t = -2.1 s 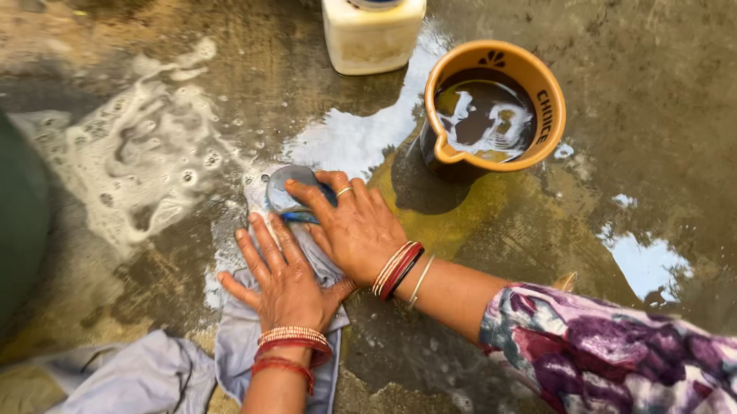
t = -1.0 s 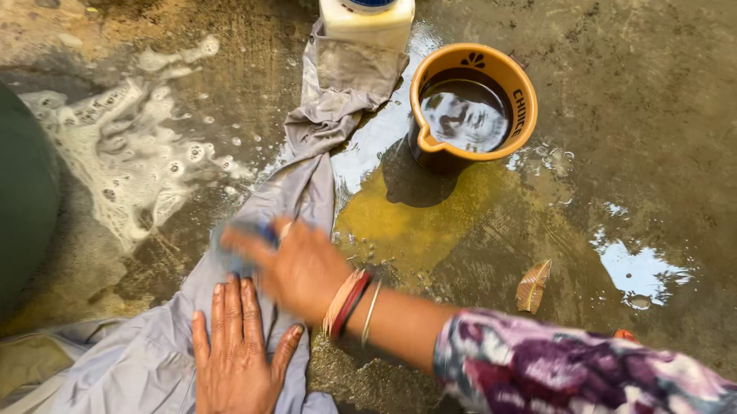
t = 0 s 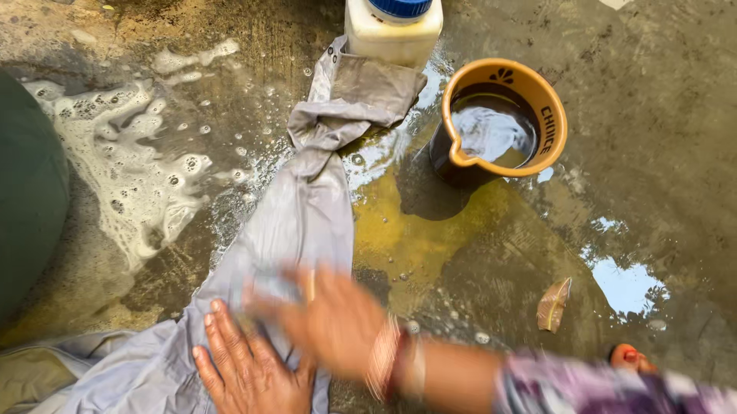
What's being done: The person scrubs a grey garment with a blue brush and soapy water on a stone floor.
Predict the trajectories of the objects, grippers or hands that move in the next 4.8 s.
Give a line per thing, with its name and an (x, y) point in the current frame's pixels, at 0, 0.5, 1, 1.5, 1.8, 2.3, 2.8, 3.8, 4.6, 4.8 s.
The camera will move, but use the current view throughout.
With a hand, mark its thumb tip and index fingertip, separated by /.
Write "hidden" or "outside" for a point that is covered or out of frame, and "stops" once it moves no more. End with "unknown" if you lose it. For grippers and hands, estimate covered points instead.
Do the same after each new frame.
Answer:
blue scrub brush: (280, 297) (282, 298) (283, 269) (288, 266) (304, 155) (298, 163) (280, 187) (256, 211) (271, 287) (281, 171)
grey garment: (242, 282) (214, 378) (213, 376) (305, 314) (292, 267) (291, 257) (292, 269) (296, 298) (294, 241) (301, 273)
left hand: (316, 331)/(239, 307) (322, 332)/(256, 308) (265, 280)/(224, 244) (264, 282)/(225, 245) (264, 274)/(224, 247) (260, 275)/(221, 253) unknown
right hand: (278, 320)/(239, 305) (304, 290)/(259, 260) (303, 306)/(266, 265) (317, 273)/(268, 241) (318, 190)/(293, 147) (318, 186)/(288, 146) (298, 206)/(268, 167) (283, 236)/(236, 192) (297, 277)/(246, 258) (300, 204)/(263, 164)

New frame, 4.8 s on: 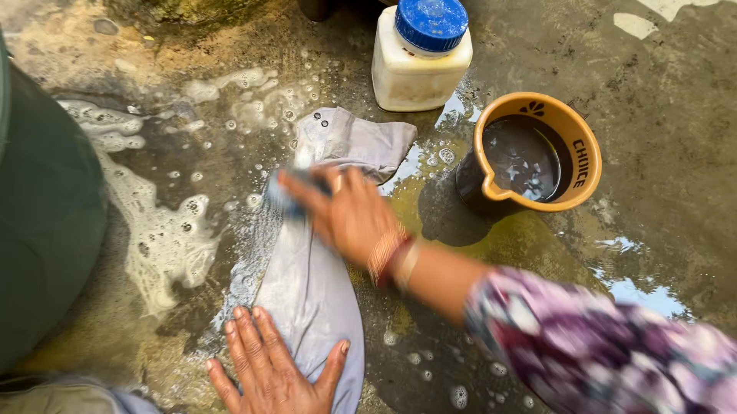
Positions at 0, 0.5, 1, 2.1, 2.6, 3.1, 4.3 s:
blue scrub brush: (298, 193) (313, 176) (252, 120) (264, 352) (267, 345) (201, 184) (257, 271)
grey garment: (311, 293) (317, 292) (309, 342) (278, 293) (288, 278) (280, 287) (324, 335)
left hand: (338, 347)/(253, 314) (348, 323)/(283, 292) outside/(288, 384) (361, 405)/outside (367, 388)/(356, 407) (271, 293)/(236, 265) (286, 315)/(251, 299)
right hand: (314, 225)/(282, 187) (331, 209)/(299, 165) (272, 148)/(263, 87) (276, 376)/(224, 330) (286, 332)/(224, 307) (210, 215)/(201, 164) (267, 296)/(240, 235)

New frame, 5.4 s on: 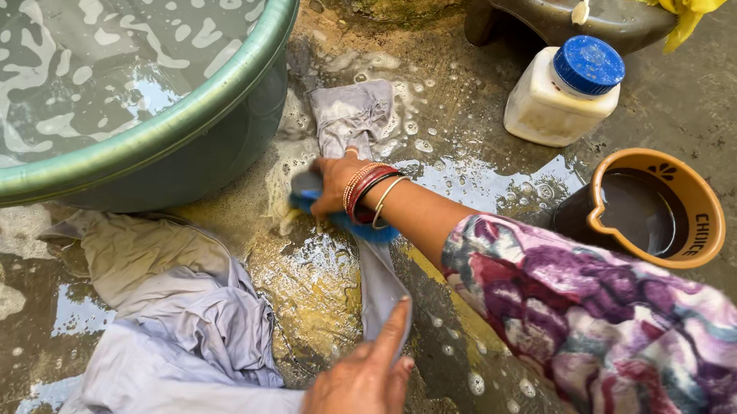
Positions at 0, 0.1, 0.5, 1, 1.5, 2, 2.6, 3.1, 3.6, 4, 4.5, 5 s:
blue scrub brush: (334, 209) (339, 221) (370, 230) (447, 213) (407, 280) (422, 283) (421, 305) (416, 299) (403, 276) (403, 314) (414, 311) (434, 290)
grey garment: (382, 293) (388, 299) (397, 303) (416, 337) (445, 244) (425, 340) (425, 260) (415, 253) (430, 248) (435, 276) (424, 265) (419, 252)
left hand: (404, 371)/(399, 304) (420, 374)/(412, 307) (414, 362)/(406, 314) (535, 401)/(491, 338) (448, 372)/(408, 295) (462, 380)/(388, 301) (464, 366)/(386, 313) (459, 367)/(377, 310) (449, 364)/(384, 305) (428, 360)/(375, 299) (444, 372)/(370, 304) (402, 286)/(381, 247)
right hand: (321, 218)/(323, 168) (332, 230)/(329, 181) (359, 233)/(376, 202) (430, 205)/(448, 181) (411, 294)/(403, 233) (439, 297)/(425, 245) (415, 332)/(408, 276) (411, 324)/(405, 269) (400, 298)/(397, 246) (407, 342)/(402, 279) (414, 334)/(406, 272) (431, 310)/(434, 254)

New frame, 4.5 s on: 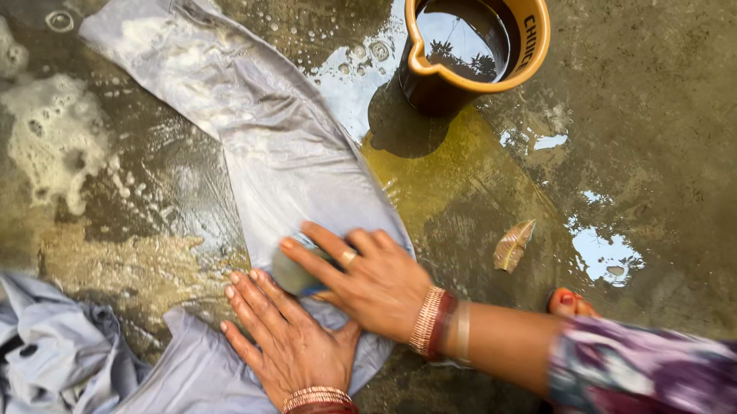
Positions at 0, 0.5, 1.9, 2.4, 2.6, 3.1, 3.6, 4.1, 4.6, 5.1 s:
blue scrub brush: (303, 266) (319, 232) (244, 167) (245, 127) (257, 102) (232, 77) (207, 18) (204, 10) (204, 43) (238, 71)
grey garment: (305, 201) (294, 188) (297, 283) (282, 248) (281, 233) (269, 218) (260, 195) (247, 184) (241, 183) (244, 168)
left hand: (362, 306)/(253, 273) (287, 236)/(242, 199) (231, 196)/(201, 159) (217, 141)/(201, 100) (205, 110)/(186, 71) (208, 112)/(182, 67) (155, 19)/(129, 40) outside (189, 54)/outside (174, 29)/outside
right hand: (314, 288)/(277, 225) (325, 255)/(305, 190) (246, 198)/(240, 131) (246, 162)/(248, 92) (246, 138)/(253, 69) (234, 123)/(238, 49) (200, 62)/outside (202, 61)/outside (213, 83)/(206, 4) (224, 95)/(225, 21)

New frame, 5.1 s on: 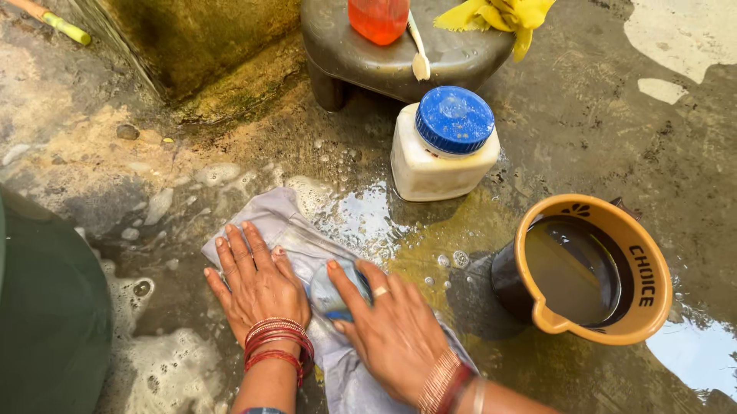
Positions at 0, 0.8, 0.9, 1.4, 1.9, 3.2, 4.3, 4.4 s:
blue scrub brush: (342, 292) (352, 270) (361, 294) (390, 332) (380, 336) (363, 334) (346, 303) (314, 256)
grey garment: (346, 368) outside outside outside outside outside outside outside
left hand: (278, 251)/(244, 223) (332, 299)/(291, 279) (373, 366)/(327, 339) outside outside/(345, 386) (356, 366)/(317, 321) (336, 336)/(300, 299) (343, 340)/(307, 299)
right hand: (332, 316)/(328, 253) (352, 309)/(354, 246) (358, 328)/(362, 262) (385, 370)/(392, 297) (378, 376)/(380, 303) (355, 363)/(346, 301) (344, 335)/(338, 276) (313, 294)/(306, 240)

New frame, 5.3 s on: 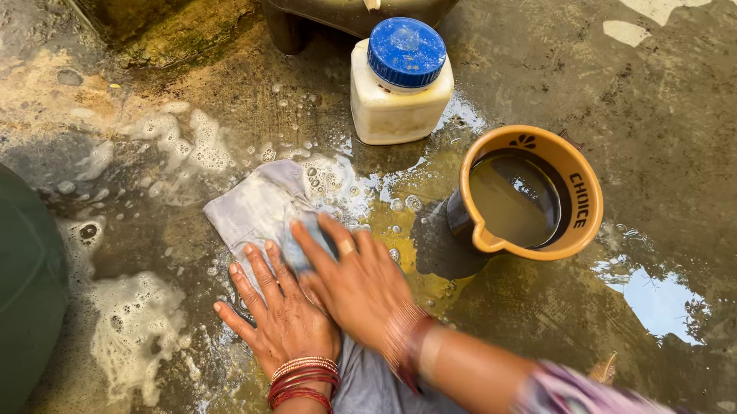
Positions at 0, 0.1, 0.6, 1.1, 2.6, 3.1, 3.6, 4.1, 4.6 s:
blue scrub brush: (309, 245) (277, 201) (276, 200) (280, 206) (253, 225) (258, 231) (265, 237) (269, 248) (272, 261)
grey garment: (366, 374) (370, 363) (368, 362) (373, 363) (348, 360) (345, 359) (344, 357) (349, 365) (354, 368)
left hand: (304, 287)/(266, 243) (302, 284)/(267, 245) (298, 278)/(263, 240) (302, 283)/(263, 241) (294, 291)/(252, 260) (292, 288)/(235, 258) (290, 289)/(234, 260) (293, 286)/(235, 255) (291, 291)/(241, 262)
right hand: (300, 275)/(293, 218) (273, 241)/(268, 187) (275, 240)/(267, 186) (281, 245)/(272, 192) (253, 257)/(241, 206) (257, 263)/(242, 213) (263, 276)/(246, 225) (271, 279)/(250, 231) (278, 291)/(253, 244)

